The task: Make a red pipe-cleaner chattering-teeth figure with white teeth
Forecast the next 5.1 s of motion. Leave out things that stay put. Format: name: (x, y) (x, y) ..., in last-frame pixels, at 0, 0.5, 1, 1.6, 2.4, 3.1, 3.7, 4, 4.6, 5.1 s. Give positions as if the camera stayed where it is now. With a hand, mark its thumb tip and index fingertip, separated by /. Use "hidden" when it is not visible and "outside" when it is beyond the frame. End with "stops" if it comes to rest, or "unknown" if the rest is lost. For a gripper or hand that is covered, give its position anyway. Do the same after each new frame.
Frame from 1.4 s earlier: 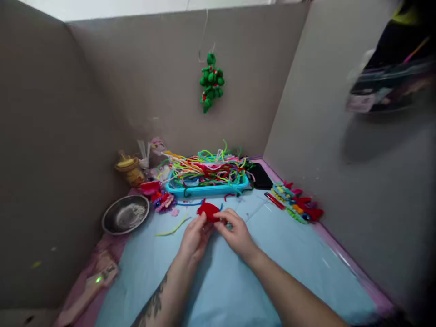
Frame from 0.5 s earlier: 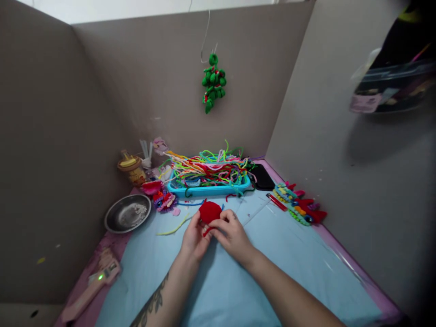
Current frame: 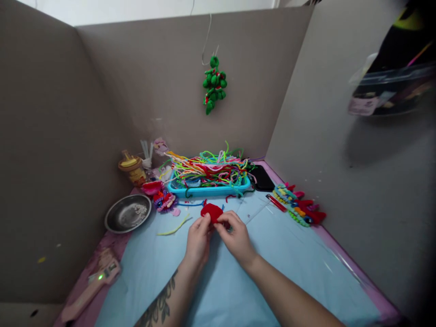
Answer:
left hand: (211, 215)/(215, 219) (206, 212)/(218, 213) (215, 216)/(218, 221) (205, 211)/(208, 209) (214, 218)/(217, 220) (214, 218)/(212, 222) (217, 220)/(213, 222) (216, 219)/(213, 220) (212, 217)/(208, 218) (216, 218)/(214, 219)
right hand: (218, 223)/(216, 225) (222, 222)/(219, 224) (219, 221)/(218, 224) (230, 214)/(231, 206) (224, 220)/(220, 222) (222, 222)/(219, 226) (223, 220)/(220, 224) (222, 221)/(217, 222) (219, 222)/(212, 221) (220, 220)/(219, 224)

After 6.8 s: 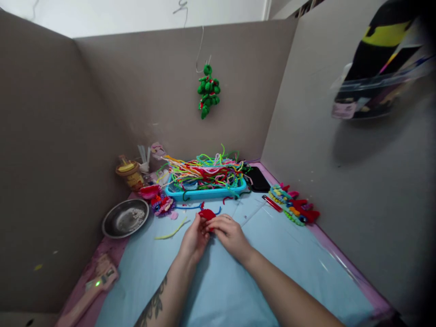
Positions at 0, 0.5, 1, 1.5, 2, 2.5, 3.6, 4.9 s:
left hand: (200, 212)/(207, 219) (203, 215)/(205, 214) (207, 217)/(211, 217) (214, 222)/(214, 223) (214, 221)/(214, 220) (214, 220)/(211, 221) (220, 225)/(216, 217) (210, 219)/(208, 222)
right hand: (214, 227)/(207, 230) (213, 226)/(207, 225) (218, 221)/(215, 223) (219, 220)/(220, 220) (219, 220)/(219, 221) (218, 221)/(219, 223) (220, 217)/(224, 218) (212, 228)/(207, 212)

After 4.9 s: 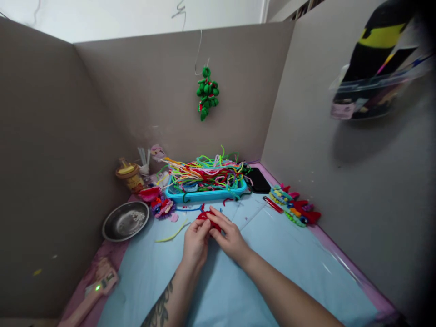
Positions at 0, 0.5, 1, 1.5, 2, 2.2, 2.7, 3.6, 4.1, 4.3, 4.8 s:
left hand: (210, 222)/(208, 225) (213, 225)/(211, 226) (217, 229)/(216, 227) (217, 229)/(219, 233) (216, 226)/(219, 231) (215, 223)/(216, 232) (213, 222)/(214, 228) (197, 218)/(203, 212) (213, 224)/(212, 212) (211, 221)/(207, 211) (208, 220)/(209, 216)
right hand: (212, 231)/(207, 214) (216, 223)/(212, 213) (218, 224)/(216, 212) (219, 221)/(214, 210) (220, 220)/(213, 210) (221, 220)/(216, 207) (218, 224)/(213, 211) (218, 226)/(216, 206) (217, 221)/(215, 208) (216, 222)/(215, 208) (217, 225)/(215, 209)

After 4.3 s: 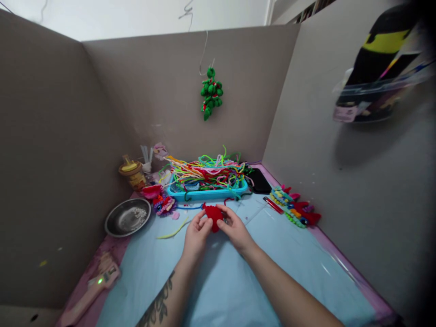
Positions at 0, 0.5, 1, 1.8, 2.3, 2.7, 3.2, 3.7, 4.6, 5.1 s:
left hand: (213, 219)/(208, 209) (210, 217)/(210, 214) (207, 217)/(210, 210) (210, 220)/(207, 217) (214, 226)/(214, 222) (210, 225)/(213, 224) (210, 226)/(211, 227) (213, 228)/(213, 231) (209, 230)/(212, 230) (209, 230)/(211, 231)
right hand: (217, 220)/(217, 206) (218, 223)/(217, 208) (219, 227)/(214, 214) (220, 227)/(215, 216) (221, 223)/(217, 223) (217, 224)/(219, 228) (220, 225)/(219, 229) (220, 223)/(219, 213) (220, 226)/(215, 226) (220, 227)/(212, 228)

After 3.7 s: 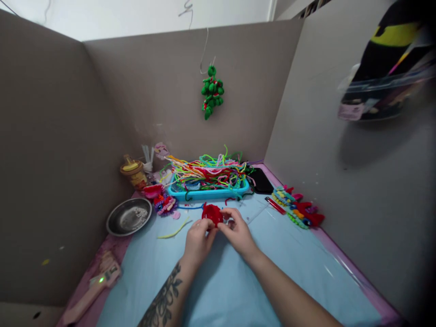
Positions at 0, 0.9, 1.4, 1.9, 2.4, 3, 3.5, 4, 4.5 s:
left hand: (214, 228)/(213, 231) (210, 230)/(213, 230) (209, 231)/(211, 231) (210, 229)/(211, 232) (211, 229)/(212, 232) (211, 228)/(212, 231) (212, 228)/(213, 232) (211, 224)/(207, 216) (209, 218)/(210, 220)
right hand: (221, 223)/(219, 213) (221, 227)/(216, 226) (221, 228)/(213, 228) (221, 226)/(215, 228) (220, 227)/(212, 227) (220, 226)/(213, 227) (220, 229)/(212, 228) (219, 223)/(220, 203) (217, 222)/(219, 204)

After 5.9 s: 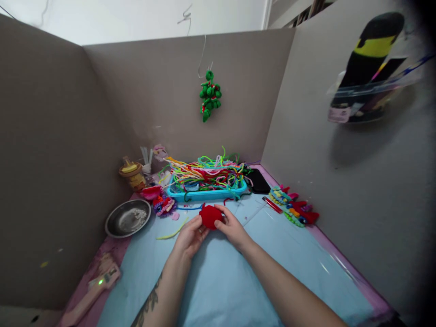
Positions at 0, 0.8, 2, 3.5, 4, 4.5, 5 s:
red pipe-cleaner dome: (211, 217) (203, 212) (202, 218) (218, 229) (192, 234) stops
left hand: (204, 219)/(206, 212) (193, 212)/(201, 208) (186, 211)/(197, 208) (181, 235)/(180, 224) (167, 232)/(172, 228) (198, 255)/(203, 218) (196, 254)/(191, 217)
right hand: (216, 221)/(214, 206) (223, 213)/(215, 211) (226, 215)/(218, 210) (214, 243)/(215, 215) (216, 231)/(214, 225) (218, 229)/(210, 226) (205, 244)/(194, 218)

